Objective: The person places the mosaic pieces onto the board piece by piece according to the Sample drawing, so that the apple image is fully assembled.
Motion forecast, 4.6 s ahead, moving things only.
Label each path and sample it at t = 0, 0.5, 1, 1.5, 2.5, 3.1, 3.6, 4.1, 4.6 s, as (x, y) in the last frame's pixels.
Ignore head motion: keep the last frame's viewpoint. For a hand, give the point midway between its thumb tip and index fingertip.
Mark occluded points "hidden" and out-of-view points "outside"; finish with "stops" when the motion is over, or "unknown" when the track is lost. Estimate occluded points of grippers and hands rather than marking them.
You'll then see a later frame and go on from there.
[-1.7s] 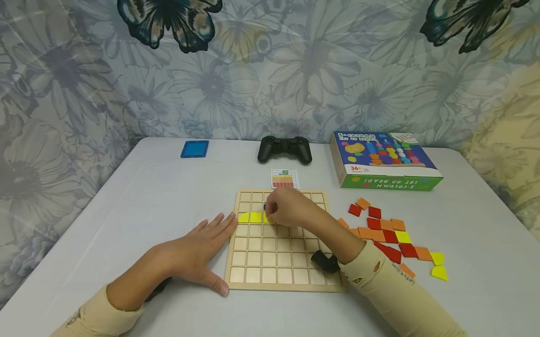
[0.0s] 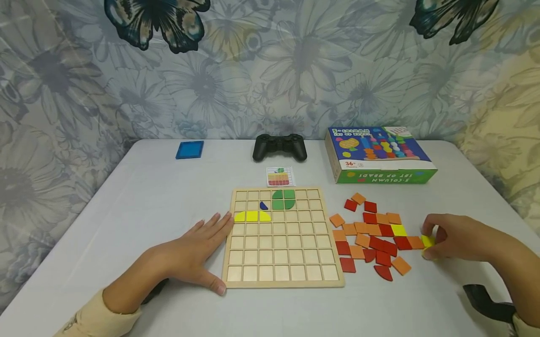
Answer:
yellow quarter-circle tile: (423, 244) (415, 230) (416, 232) (416, 233) (343, 214) (285, 211) (278, 217) stops
yellow square tile: (399, 230) (399, 230) (399, 230) (399, 230) (399, 230) (399, 230) (399, 230) (399, 230) (386, 215)
yellow quarter-circle tile: (428, 242) (408, 221) stops
right hand: (431, 248) (423, 233) (423, 234) (428, 232) (354, 211) (298, 208) (290, 215) (312, 218) (389, 217)

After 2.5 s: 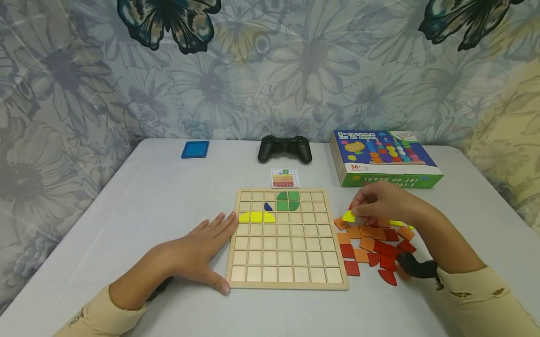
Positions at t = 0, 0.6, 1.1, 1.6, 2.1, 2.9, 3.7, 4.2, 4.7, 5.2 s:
yellow quarter-circle tile: (348, 217) (290, 213) (283, 218) stops
yellow square tile: (396, 222) (396, 222) (396, 222) (396, 222) (393, 218) (394, 217) (352, 208) (314, 212) (296, 218) (297, 217)
right hand: (359, 214) (303, 209) (294, 217) (317, 220) (394, 221) (401, 221) (359, 207) (324, 210) (306, 217) (305, 217)

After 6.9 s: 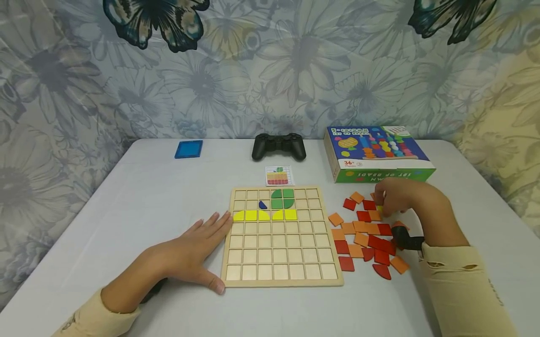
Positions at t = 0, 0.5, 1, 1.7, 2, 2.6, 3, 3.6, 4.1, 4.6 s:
yellow quarter-circle tile: (380, 209) (375, 206) (348, 199) (309, 211) (303, 216) stops
orange square tile: (336, 219) (336, 219) (336, 219) (336, 219) (336, 219) (336, 219) (335, 220) (320, 208) (270, 224) (241, 227)
right hand: (388, 215) (381, 208) (353, 199) (316, 210) (310, 215) (335, 218) (342, 223) (328, 207) (279, 221) (250, 225)

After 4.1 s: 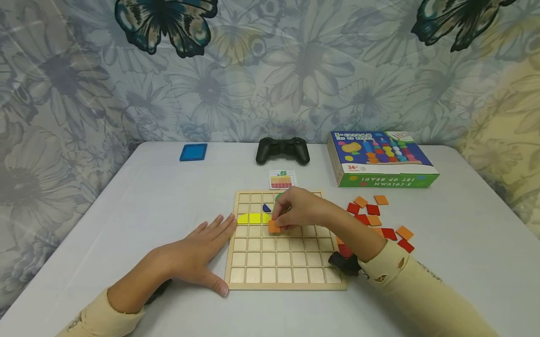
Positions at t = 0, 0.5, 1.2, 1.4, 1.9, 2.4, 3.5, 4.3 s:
orange square tile: (274, 227) (246, 229) (240, 231) stops
orange square tile: (360, 201) (360, 201) (360, 201) (360, 201) (362, 202) (364, 203) (361, 205) (316, 211)
right hand: (284, 224) (254, 228) (247, 239) (258, 239) (347, 218) (368, 212) (365, 205) (325, 209)

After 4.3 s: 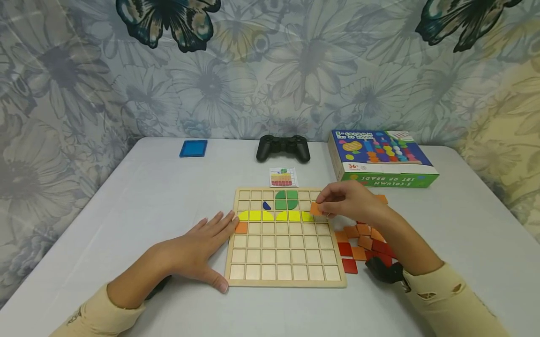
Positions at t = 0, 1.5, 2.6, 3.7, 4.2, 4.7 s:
orange square tile: (316, 210) (254, 227) stops
orange square tile: (382, 198) (382, 198) hidden (343, 204) (323, 213) (278, 219)
right hand: (326, 207) (263, 229) (375, 208) (347, 216) (331, 212) (289, 219)

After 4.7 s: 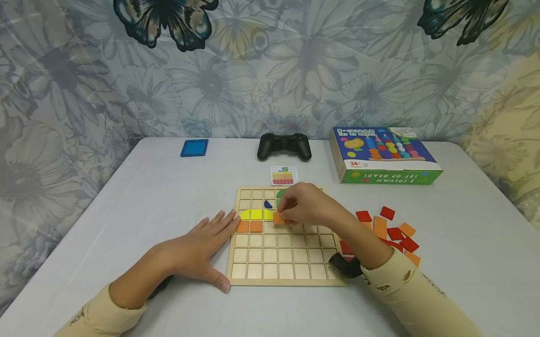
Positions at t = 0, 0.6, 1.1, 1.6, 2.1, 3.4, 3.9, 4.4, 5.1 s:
orange square tile: (279, 218) (267, 227) stops
orange square tile: (407, 229) (407, 229) (406, 228) (405, 227) (404, 225) (353, 219) (305, 217) (283, 226) (283, 226)
right hand: (290, 218) (282, 239) (362, 234) (413, 230) (412, 230) (361, 218) (315, 214) (292, 227) (353, 223)

